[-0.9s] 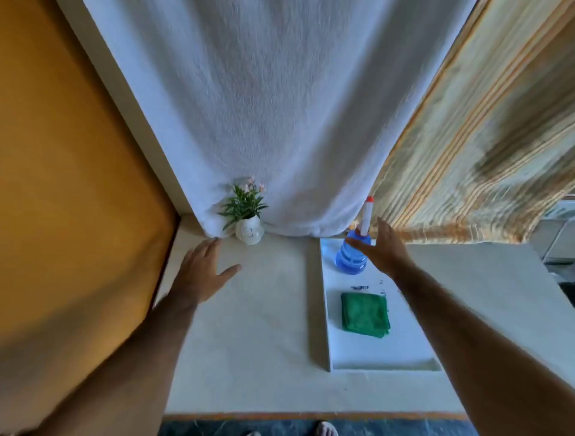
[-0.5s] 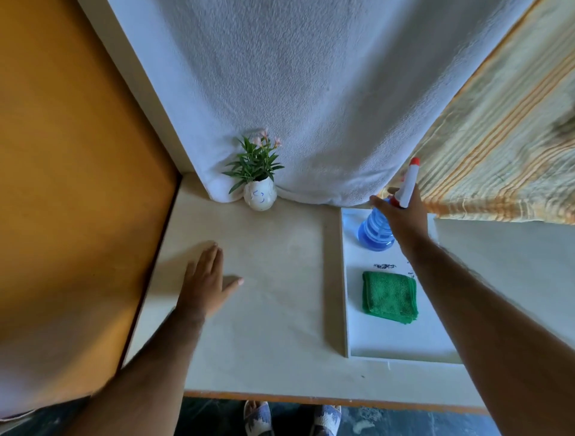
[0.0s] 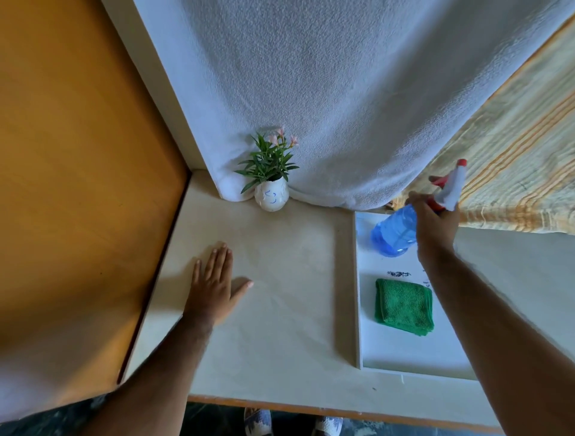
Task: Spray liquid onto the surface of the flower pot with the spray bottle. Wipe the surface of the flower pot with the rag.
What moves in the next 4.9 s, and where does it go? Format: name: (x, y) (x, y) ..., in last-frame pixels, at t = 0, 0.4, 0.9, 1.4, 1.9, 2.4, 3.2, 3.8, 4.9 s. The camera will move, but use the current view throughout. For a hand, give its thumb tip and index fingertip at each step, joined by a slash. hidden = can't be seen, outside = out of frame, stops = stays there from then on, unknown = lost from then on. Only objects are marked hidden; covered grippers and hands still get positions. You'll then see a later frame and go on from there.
blue spray bottle: (411, 218) (349, 231) (310, 262) (303, 256) (303, 255) (307, 257) (408, 216) (406, 226) (412, 224)
green rag: (404, 306) (404, 306) (404, 306) (404, 306) (404, 306) (404, 306) (404, 306) (404, 306) (400, 294)
right hand: (412, 195)/(426, 185) (338, 200)/(339, 193) (283, 230)/(289, 235) (279, 220)/(286, 229) (281, 221)/(286, 229) (290, 224)/(292, 227) (404, 177)/(421, 176) (396, 194)/(417, 187) (410, 318)/(403, 285)

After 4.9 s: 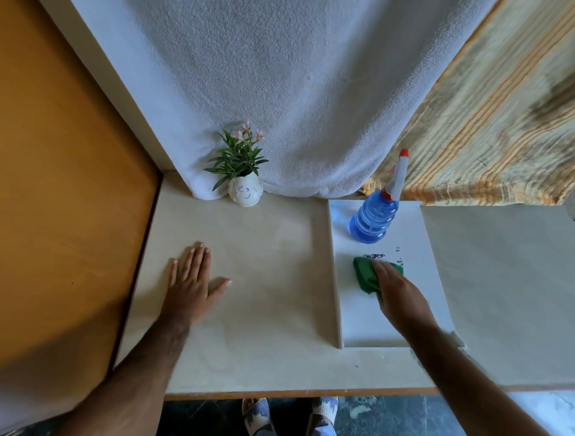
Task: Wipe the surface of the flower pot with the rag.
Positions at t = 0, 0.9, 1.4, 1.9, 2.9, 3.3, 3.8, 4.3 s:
green rag: (375, 274) (237, 199) (233, 200) (243, 208) (252, 209) (235, 205) (221, 203) (221, 211)
right hand: (386, 295)/(377, 265) (250, 208)/(238, 197) (246, 207)/(233, 197) (255, 215)/(242, 209) (265, 215)/(253, 206) (245, 212)/(233, 206) (235, 209)/(224, 204) (236, 215)/(224, 213)

